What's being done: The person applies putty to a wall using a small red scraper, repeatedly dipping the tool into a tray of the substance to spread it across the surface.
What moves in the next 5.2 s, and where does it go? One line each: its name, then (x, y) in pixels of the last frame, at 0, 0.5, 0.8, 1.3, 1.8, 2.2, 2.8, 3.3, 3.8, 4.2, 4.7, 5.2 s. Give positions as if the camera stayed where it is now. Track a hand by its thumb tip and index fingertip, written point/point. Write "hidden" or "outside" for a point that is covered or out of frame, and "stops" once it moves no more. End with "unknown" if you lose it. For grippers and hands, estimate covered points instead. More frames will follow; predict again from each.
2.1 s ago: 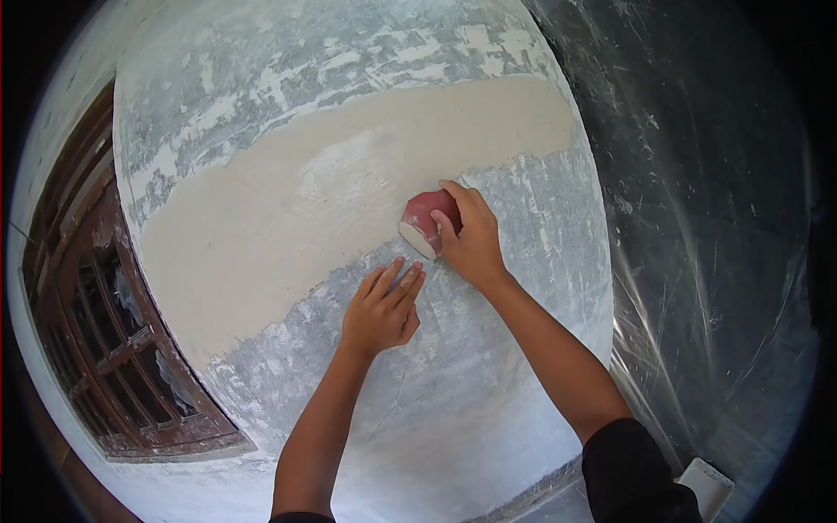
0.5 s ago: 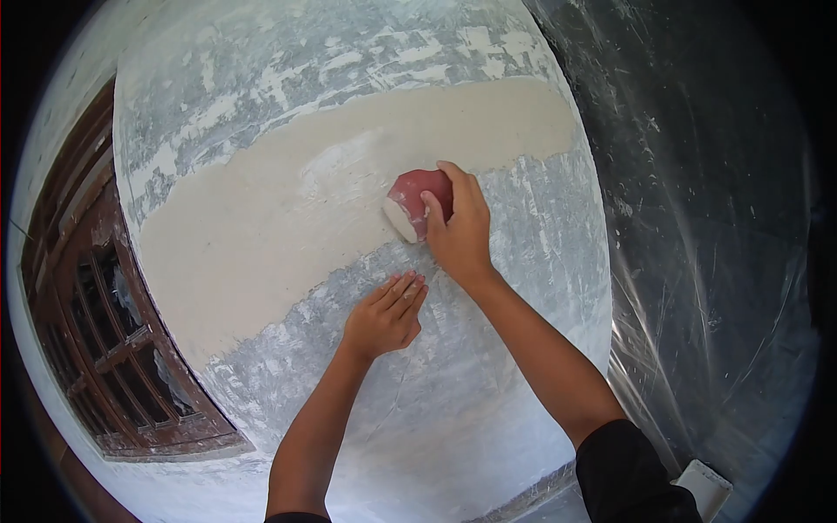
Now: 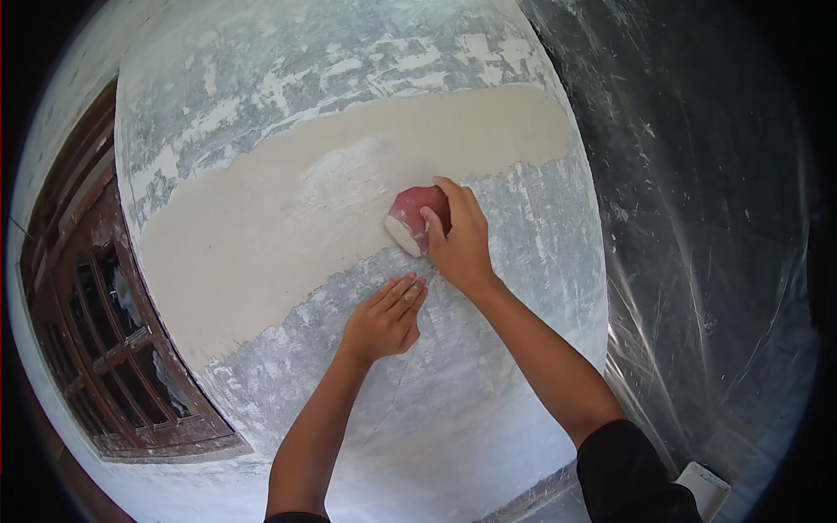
small red putty scraper: (417, 217) (424, 231) (454, 210) (423, 217) (468, 195) (499, 221) (611, 331) (650, 414) (678, 498) outside outside outside
left hand: (409, 316)/(423, 291) (413, 315)/(427, 286) (410, 314)/(427, 287) (412, 315)/(427, 287) (412, 315)/(429, 284) (434, 320)/(449, 293) (579, 401)/(586, 391) (615, 459)/(620, 451) outside/(646, 512) outside outside outside
right hand: (427, 212)/(436, 180) (433, 227)/(435, 197) (465, 203)/(478, 175) (431, 211)/(436, 181) (479, 188)/(494, 163) (515, 213)/(525, 189) (623, 326)/(629, 309) (662, 411)/(669, 398) (690, 496)/(697, 485) outside outside outside

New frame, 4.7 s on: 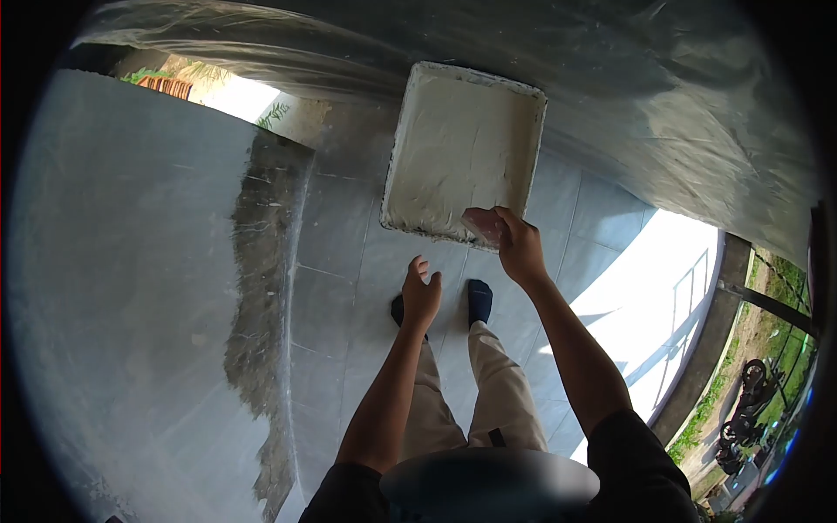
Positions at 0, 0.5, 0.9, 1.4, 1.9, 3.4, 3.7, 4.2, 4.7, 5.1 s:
small red putty scraper: (484, 225) (469, 216) (466, 214) (468, 215) (483, 212) (488, 221) (481, 202) (444, 150) (165, 79) hidden
left hand: (437, 274)/(420, 257) (435, 248)/(421, 238) (437, 248)/(422, 236) (441, 250)/(422, 238) (446, 253)/(425, 240) (440, 255)/(422, 239) (420, 248)/(406, 239) (357, 218)/(332, 200) (121, 217)/(92, 192) unknown
right hand: (502, 225)/(496, 209) (485, 216)/(472, 201) (483, 213)/(467, 199) (479, 209)/(469, 196) (495, 205)/(485, 191) (488, 204)/(481, 194) (488, 186)/(480, 176) (457, 128)/(438, 117) (182, 43)/(169, 32) unknown

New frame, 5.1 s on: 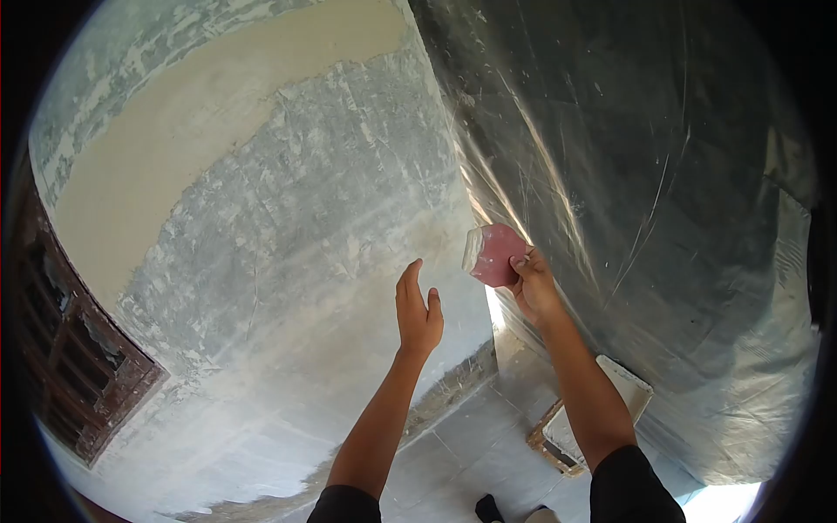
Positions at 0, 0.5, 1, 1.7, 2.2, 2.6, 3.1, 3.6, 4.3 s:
small red putty scraper: (494, 254) (427, 175) (340, 118) (287, 132) (277, 86) (262, 91) (293, 59) (251, 100) (299, 71)
left hand: (430, 292)/(418, 261) (368, 225)/(350, 190) (280, 179)/(269, 143) (259, 168)/(247, 148) (274, 179)/(280, 150) stops
right hand: (512, 257)/(509, 246) (441, 179)/(436, 165) (352, 127)/(342, 113) (301, 155)/(282, 131) (287, 80)/(261, 54) (268, 87)/(253, 61) (300, 55)/(304, 24) (258, 95)/(258, 66) (305, 64)/(311, 38)

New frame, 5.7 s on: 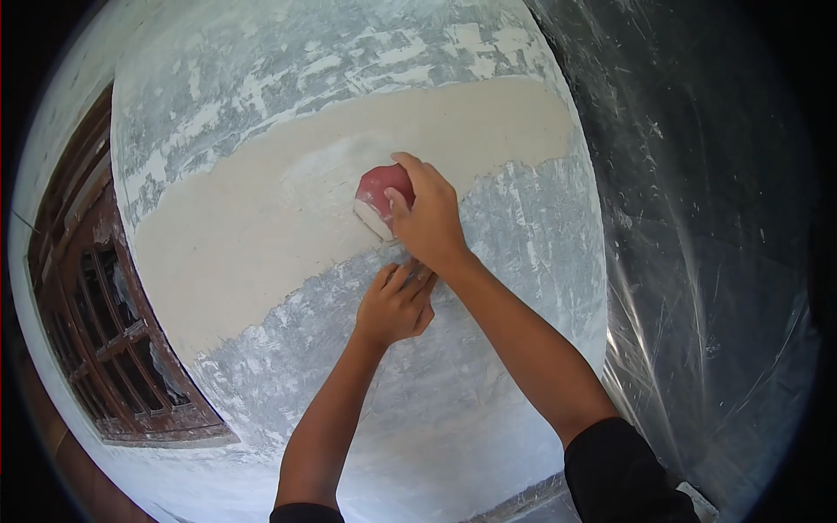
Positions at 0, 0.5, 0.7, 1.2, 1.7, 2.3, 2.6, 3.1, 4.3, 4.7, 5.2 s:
small red putty scraper: (383, 199) (395, 212) (502, 183) (477, 191) (418, 204) (415, 195) (457, 181) (439, 193) (378, 214) (416, 207) (403, 206)
right hand: (391, 195)/(397, 158) (410, 205)/(416, 168) (498, 181)/(513, 153) (487, 189)/(500, 158) (436, 194)/(447, 160) (424, 191)/(434, 160) (466, 177)/(481, 144) (449, 189)/(461, 154) (386, 209)/(395, 176) (424, 203)/(436, 170) (411, 201)/(423, 168)

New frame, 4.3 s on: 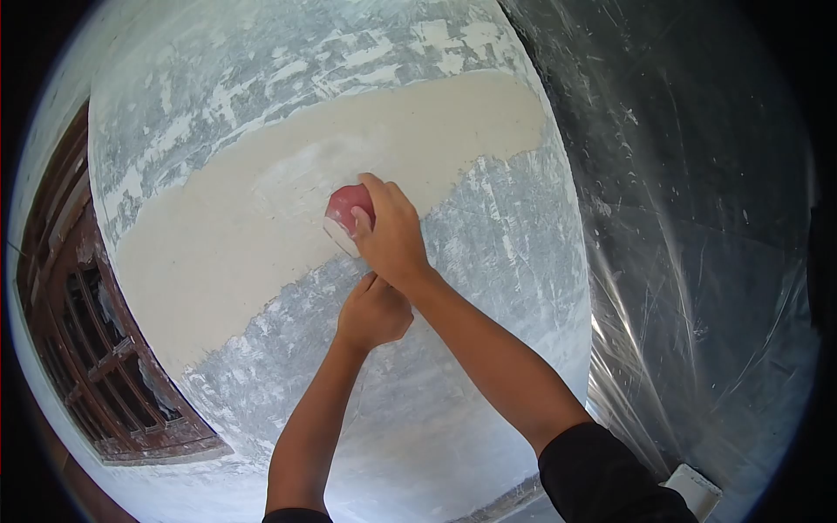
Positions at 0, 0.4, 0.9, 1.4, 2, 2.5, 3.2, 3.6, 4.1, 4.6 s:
small red putty scraper: (349, 217) (386, 208) (373, 208) (373, 203) (366, 217) (336, 210) (455, 189) (429, 201) (391, 193) (426, 192)
right hand: (357, 212)/(364, 178) (394, 203)/(404, 169) (381, 202)/(391, 168) (380, 200)/(392, 167) (381, 209)/(388, 175) (351, 205)/(360, 171) (465, 184)/(483, 158) (439, 193)/(451, 164) (400, 187)/(413, 158) (436, 186)/(451, 158)

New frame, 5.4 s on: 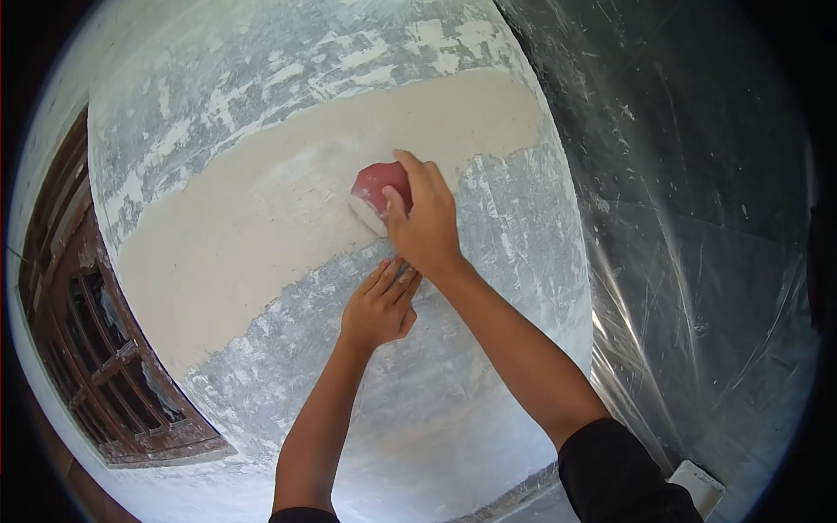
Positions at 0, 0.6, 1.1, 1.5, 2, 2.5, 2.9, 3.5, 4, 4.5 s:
small red putty scraper: (379, 195) (394, 213) (414, 206) (512, 209) (590, 291) (654, 384) (675, 464) outside outside outside
left hand: (405, 302)/(417, 272) (402, 300)/(420, 273) (404, 300)/(420, 271) (405, 299)/(422, 270) (547, 363)/(551, 357) (609, 433)/(612, 431) (636, 496)/(639, 493) outside outside outside
right hand: (389, 194)/(399, 155) (413, 203)/(425, 171) (433, 196)/(446, 166) (523, 202)/(541, 181) (603, 282)/(610, 273) (665, 379)/(673, 368) (685, 464)/(695, 451) outside/(690, 519) outside outside

